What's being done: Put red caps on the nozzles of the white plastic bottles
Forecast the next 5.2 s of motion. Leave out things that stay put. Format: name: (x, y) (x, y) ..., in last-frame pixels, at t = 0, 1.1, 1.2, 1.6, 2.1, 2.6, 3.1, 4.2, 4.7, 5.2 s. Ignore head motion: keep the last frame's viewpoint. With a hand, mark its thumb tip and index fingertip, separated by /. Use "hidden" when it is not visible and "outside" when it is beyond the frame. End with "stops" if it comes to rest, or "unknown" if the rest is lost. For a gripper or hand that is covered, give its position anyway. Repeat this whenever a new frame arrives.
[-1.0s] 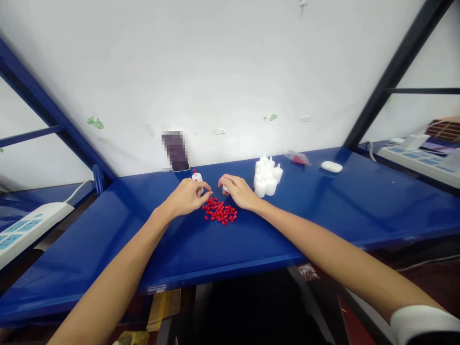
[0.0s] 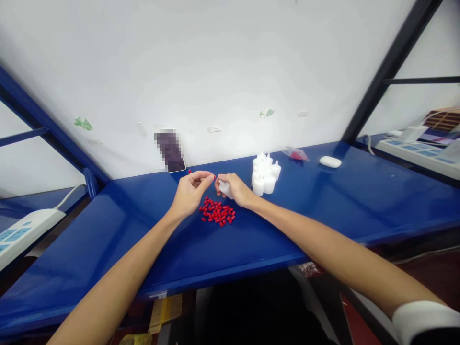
white plastic nozzle top: (224, 188) (223, 190) (220, 190) (194, 178) stops
white plastic nozzle top: hidden hidden hidden hidden hidden (222, 189) (224, 190) (220, 193) (204, 192) (208, 185)
left hand: (215, 177)/(214, 179) (220, 183)/(219, 181) (224, 187)/(223, 185) (193, 172)/(193, 172) (187, 175)/(188, 175) (203, 199)/(213, 199) (214, 188)/(213, 188) (223, 191)/(222, 189) (203, 185)/(200, 177) (185, 172)/(185, 169)
right hand: (218, 174)/(220, 193) (216, 177)/(220, 194) (216, 180)/(224, 194) (215, 178)/(216, 184) (222, 181)/(219, 186) (220, 182)/(219, 192) (221, 181)/(222, 195) (217, 186)/(216, 192) (218, 190)/(215, 188) (211, 191)/(206, 187)

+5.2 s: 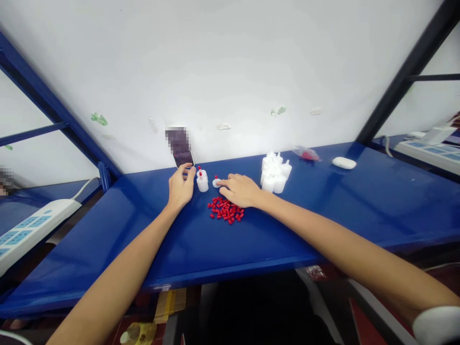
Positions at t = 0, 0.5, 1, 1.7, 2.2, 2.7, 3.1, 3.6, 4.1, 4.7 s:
white plastic nozzle top: hidden hidden hidden hidden (231, 186) (229, 189) (223, 188) (216, 179) (216, 170) (217, 174)
left hand: (194, 168)/(194, 166) (209, 187)/(200, 169) (193, 168)/(190, 166) (215, 199)/(218, 199) (221, 184)/(218, 181) (226, 184)/(225, 183) (226, 186)/(227, 184) (213, 177)/(215, 173) (206, 185)/(210, 186) (219, 199)/(223, 198)
right hand: (219, 188)/(214, 184) (225, 181)/(220, 174) (224, 194)/(219, 194) (224, 183)/(222, 193) (225, 177)/(225, 185) (223, 180)/(221, 182) (225, 180)/(222, 178) (216, 184)/(215, 177) (215, 172)/(219, 168) (223, 170)/(221, 172)

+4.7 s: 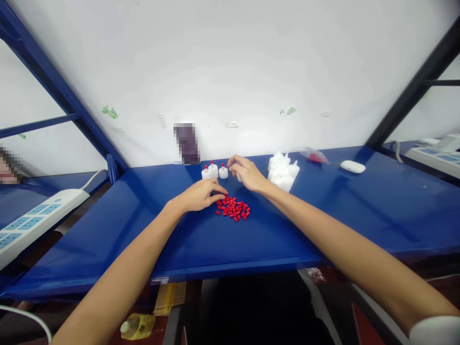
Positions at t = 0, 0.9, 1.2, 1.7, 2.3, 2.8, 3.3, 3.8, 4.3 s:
white plastic nozzle top: hidden (228, 180) (226, 182) (227, 182) (227, 183) (228, 173) (222, 163) stops
white plastic nozzle top: hidden hidden hidden hidden hidden hidden hidden (292, 165) (283, 170)
left hand: (225, 196)/(229, 195) (233, 180)/(230, 179) (233, 179)/(231, 177) (233, 184)/(232, 181) (236, 184)/(234, 182) (223, 170)/(223, 172) (221, 158)/(222, 158) (223, 166)/(227, 167) (217, 182)/(221, 184)
right hand: (231, 167)/(228, 169) (225, 170)/(223, 177) (227, 176)/(225, 172) (229, 177)/(223, 173) (231, 178)/(229, 169) (230, 168)/(227, 170) (264, 159)/(274, 153) (294, 163)/(286, 157) (275, 169)/(268, 169)

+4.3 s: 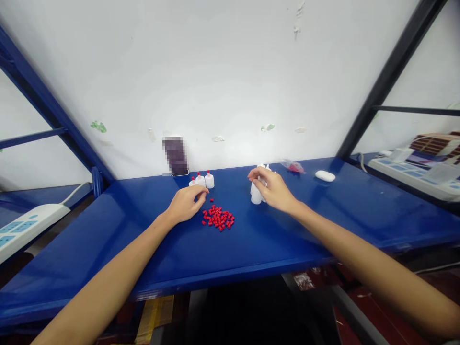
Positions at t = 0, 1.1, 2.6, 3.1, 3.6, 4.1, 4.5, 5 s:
white plastic nozzle top: (262, 181) (230, 186) (220, 192) (220, 193) (217, 196) (205, 197) stops
left hand: (204, 193)/(208, 195) (212, 199)/(213, 201) (217, 192)/(218, 189) (216, 191)/(218, 189) (218, 194)/(219, 192) (202, 195)/(205, 189) (209, 200)/(210, 203) (214, 205)/(216, 207)
right hand: (256, 180)/(250, 180) (224, 189)/(223, 191) (213, 193)/(214, 196) (214, 193)/(215, 198) (212, 191)/(217, 201) (217, 191)/(212, 191) (215, 190)/(211, 189) (214, 193)/(212, 196)

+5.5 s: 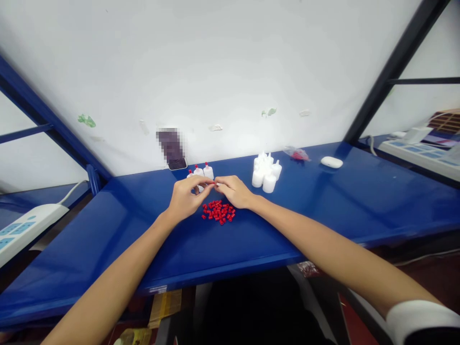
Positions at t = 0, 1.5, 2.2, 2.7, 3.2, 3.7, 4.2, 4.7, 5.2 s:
white plastic nozzle top: (220, 186) (201, 181) stops
white plastic nozzle top: hidden hidden hidden (230, 190) (227, 182) (223, 189) (214, 184) (207, 180) (200, 175)
left hand: (212, 185)/(213, 184) (198, 177)/(201, 174) (208, 194)/(217, 193) (205, 189)/(212, 185) (212, 187)/(213, 184) (217, 191)/(217, 189) (215, 192)/(218, 190) (215, 194)/(221, 190) (196, 175)/(197, 171)
right hand: (218, 185)/(221, 193) (217, 177)/(216, 177) (220, 192)/(223, 197) (222, 198)/(219, 199) (214, 185)/(214, 187) (219, 183)/(225, 196) (216, 190)/(220, 200) (216, 191)/(217, 195) (220, 178)/(221, 187)

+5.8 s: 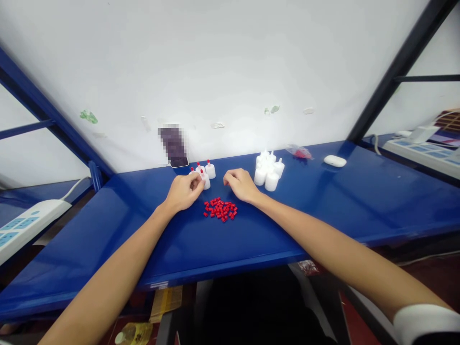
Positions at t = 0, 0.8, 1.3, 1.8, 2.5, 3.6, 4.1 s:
white plastic nozzle top: hidden (227, 184) (226, 181) (226, 187) (219, 184) (199, 187) (200, 187)
left hand: (205, 183)/(203, 186) (219, 197)/(222, 198) (221, 196)/(221, 196) (218, 183)/(219, 181) (220, 189)/(221, 185) (196, 181)/(184, 192) (201, 187)/(188, 198)
right hand: (226, 177)/(226, 186) (225, 185)/(219, 190) (224, 181)/(223, 185) (221, 179)/(222, 189) (216, 183)/(216, 182) (297, 148)/(296, 160) (272, 165)/(273, 160)

